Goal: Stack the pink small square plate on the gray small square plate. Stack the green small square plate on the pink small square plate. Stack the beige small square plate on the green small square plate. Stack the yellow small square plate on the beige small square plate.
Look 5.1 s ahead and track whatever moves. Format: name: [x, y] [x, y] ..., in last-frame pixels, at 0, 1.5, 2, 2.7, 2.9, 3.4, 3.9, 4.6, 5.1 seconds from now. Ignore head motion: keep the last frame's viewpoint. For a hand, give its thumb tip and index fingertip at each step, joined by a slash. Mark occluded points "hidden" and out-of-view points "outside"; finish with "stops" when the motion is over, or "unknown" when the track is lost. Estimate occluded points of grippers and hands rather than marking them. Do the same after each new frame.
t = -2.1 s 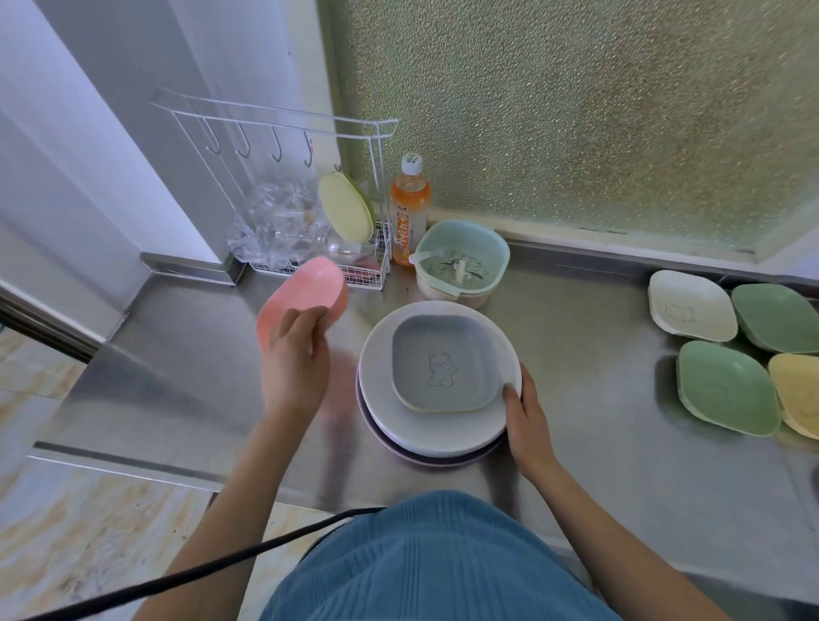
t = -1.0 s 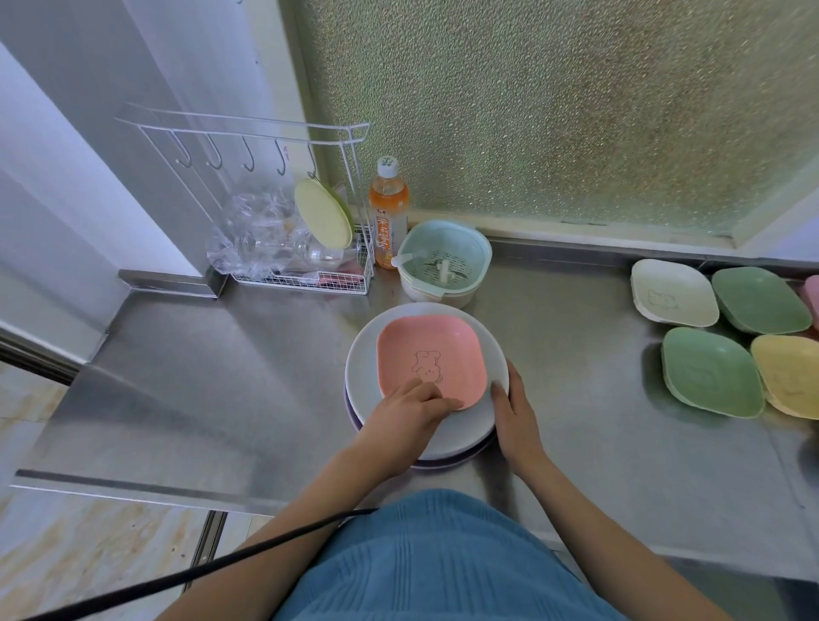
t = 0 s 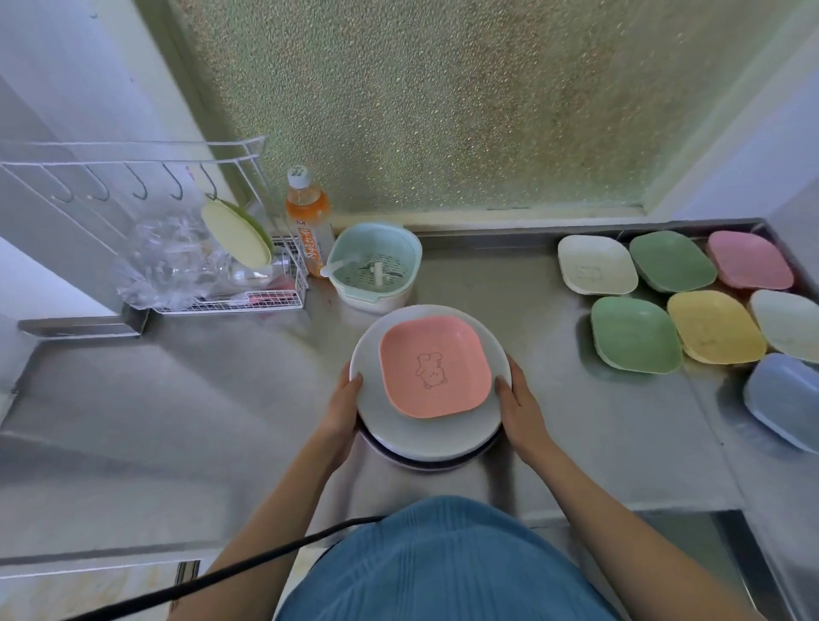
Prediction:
pink small square plate: [435, 366] [555, 335] hidden hidden hidden hidden hidden hidden hidden
green small square plate: [636, 334] [659, 305] [560, 335] [555, 336] [555, 336] [555, 336] hidden hidden hidden
beige small square plate: [598, 265] [598, 265] [598, 265] [598, 265] [602, 263] [615, 271] [562, 331] [586, 338] [586, 338]
yellow small square plate: [715, 327] [715, 327] [715, 327] [715, 327] [715, 327] [715, 327] [715, 327] [715, 326] [694, 325]
stack of large round plates: [430, 387] [539, 358] stops
left hand: [359, 371]/[365, 353] [508, 374]/[495, 366] [539, 351]/[520, 348] [504, 333]/[501, 304] [501, 332]/[500, 304] [505, 327]/[501, 314] [515, 317]/[531, 303] [517, 331]/[512, 309] [517, 335]/[506, 307]
right hand: [499, 378]/[501, 351] [664, 355]/[641, 340] [595, 383]/[560, 379] [626, 289]/[609, 270] [621, 307]/[604, 276] [634, 296]/[619, 292] [585, 386]/[573, 370] [693, 332]/[701, 314] [691, 350]/[680, 345]

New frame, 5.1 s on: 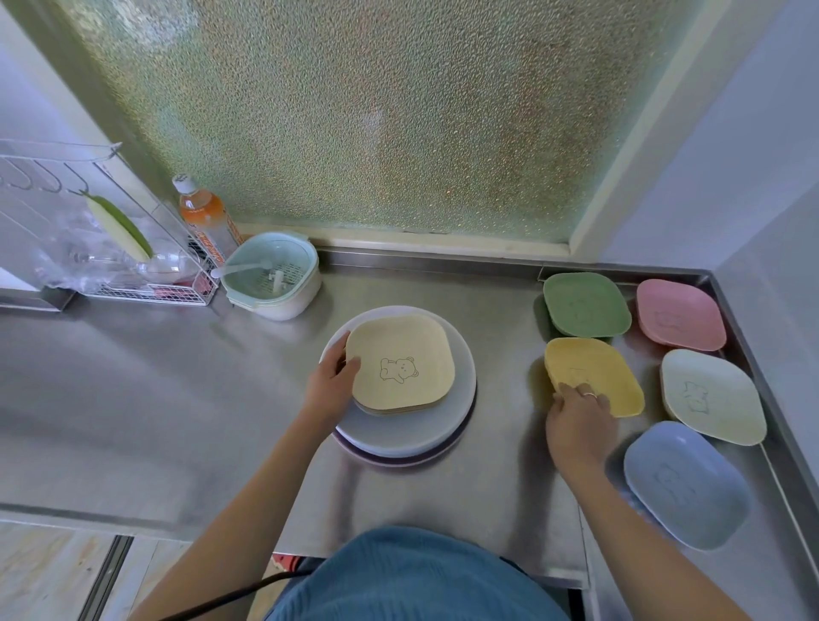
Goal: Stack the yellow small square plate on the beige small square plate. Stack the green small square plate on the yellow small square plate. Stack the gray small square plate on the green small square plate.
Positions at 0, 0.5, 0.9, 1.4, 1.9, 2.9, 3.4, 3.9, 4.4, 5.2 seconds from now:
yellow small square plate: [594, 376] [423, 329] [399, 359] [401, 360] [401, 360] hidden hidden hidden hidden hidden
green small square plate: [586, 305] [586, 305] [586, 305] [586, 305] [571, 304] [394, 358] stops
blue-gray small square plate: [687, 485] [687, 485] [687, 485] [687, 485] [687, 485] [687, 485] [687, 485] [687, 485] [689, 486] [560, 365]
left hand: [354, 357]/[357, 328] [357, 355]/[365, 329] [347, 345]/[366, 328] [339, 336]/[343, 325] [343, 331]/[348, 323] [351, 329]/[367, 328] [351, 344]/[359, 322] [356, 341]/[349, 300] [492, 409]/[524, 381] [441, 340]/[454, 330]
right hand: [567, 402]/[563, 395] [454, 378]/[436, 370] [428, 403]/[420, 401] [474, 362]/[467, 346] [553, 359]/[555, 344] [400, 407]/[381, 400] [445, 368]/[447, 324] [449, 366]/[465, 334] [632, 491]/[651, 474] [540, 412]/[523, 391]

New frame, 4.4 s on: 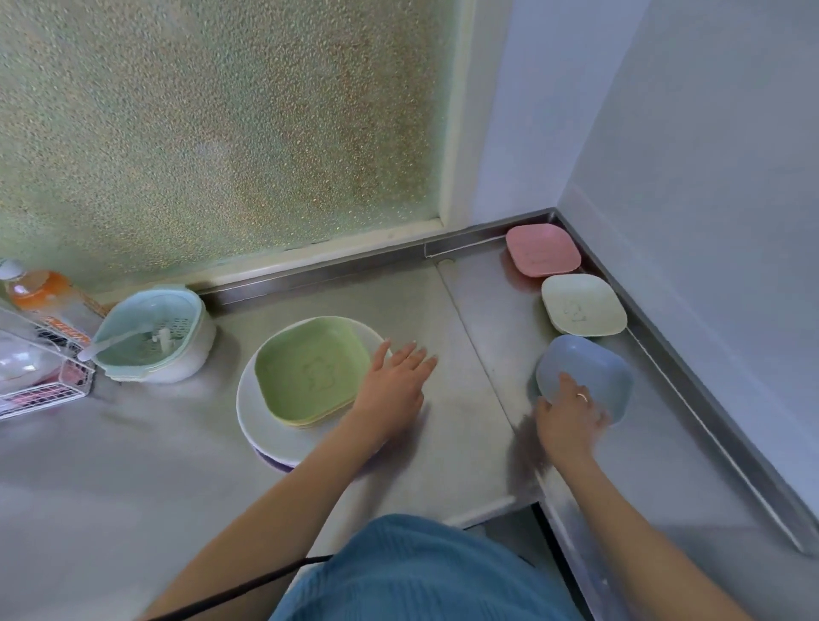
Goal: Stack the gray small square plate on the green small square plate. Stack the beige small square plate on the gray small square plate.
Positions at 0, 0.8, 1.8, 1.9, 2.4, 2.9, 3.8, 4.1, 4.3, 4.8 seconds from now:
blue-gray small square plate: [585, 379] [444, 315] [291, 374] [291, 374] [294, 359] [294, 359] [294, 359] hidden hidden hidden
beige small square plate: [584, 305] [584, 305] [584, 305] [584, 305] [584, 305] [583, 304] [318, 339] [310, 363] [313, 365] [314, 357]
left hand: [416, 380]/[436, 345] [347, 335]/[358, 322] [258, 373]/[256, 343] [257, 375]/[256, 343] [343, 335]/[360, 305] [366, 335]/[376, 318] [247, 320]/[251, 309] [262, 360]/[253, 330] [263, 364]/[262, 332] [303, 322]/[317, 301]
right hand: [550, 403]/[560, 383] [453, 365]/[433, 353] [347, 355]/[347, 325] [352, 355]/[346, 336] [439, 325]/[439, 302] [551, 345]/[559, 329] [375, 373]/[354, 367] [360, 384]/[344, 378] [354, 352]/[350, 319] [374, 341]/[381, 319]

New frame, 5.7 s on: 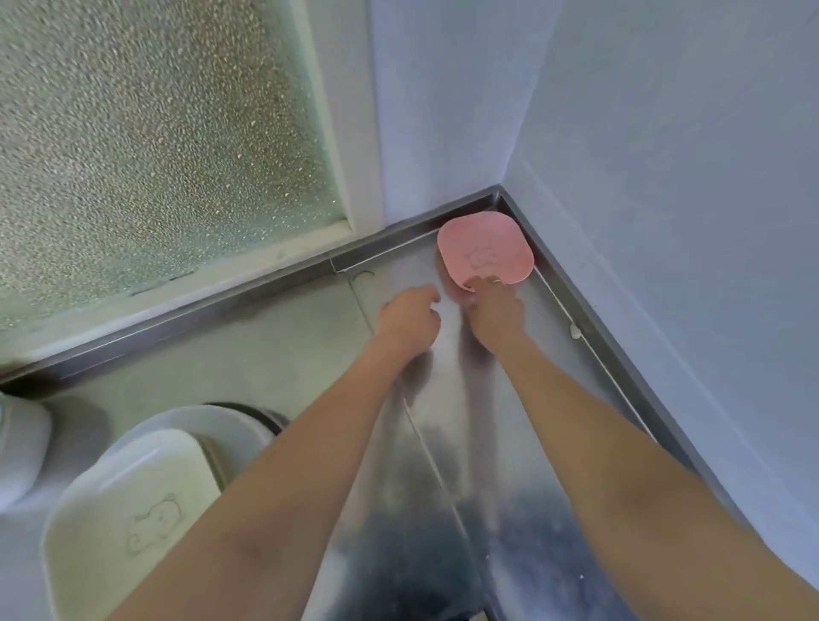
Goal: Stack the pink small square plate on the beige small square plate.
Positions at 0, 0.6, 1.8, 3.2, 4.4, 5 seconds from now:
pink small square plate: [485, 251] [342, 290] [137, 526] [85, 396] [52, 412] [52, 427]
stack of large round plates: [186, 512] [186, 512] [186, 512] [107, 444] [79, 463] [79, 463]
left hand: [425, 310]/[434, 297] [289, 313]/[301, 312] [51, 540]/[50, 492] [1, 500]/[11, 446] outside outside
right hand: [479, 301]/[472, 283] [356, 344]/[348, 326] [221, 508]/[196, 430] [194, 408]/[200, 370] [92, 332]/[100, 321] [107, 367]/[125, 374]

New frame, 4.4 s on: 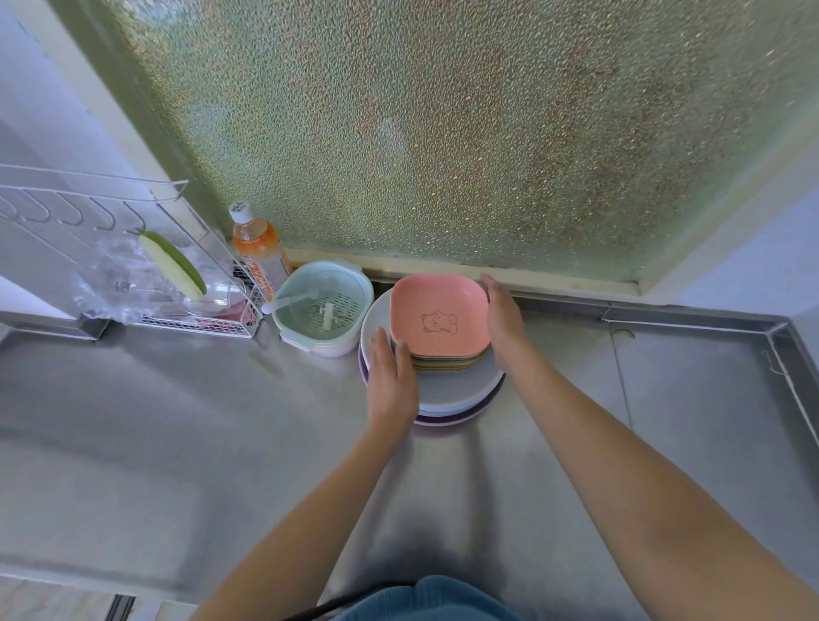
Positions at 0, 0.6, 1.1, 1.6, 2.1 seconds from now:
left hand: [398, 340]/[378, 324] [385, 320]/[371, 305] [389, 289]/[392, 278] [393, 293]/[397, 284] [392, 293]/[399, 285]
right hand: [491, 280]/[479, 274] [480, 306]/[468, 315] [484, 299]/[477, 280] [491, 303]/[479, 285] [489, 310]/[480, 288]

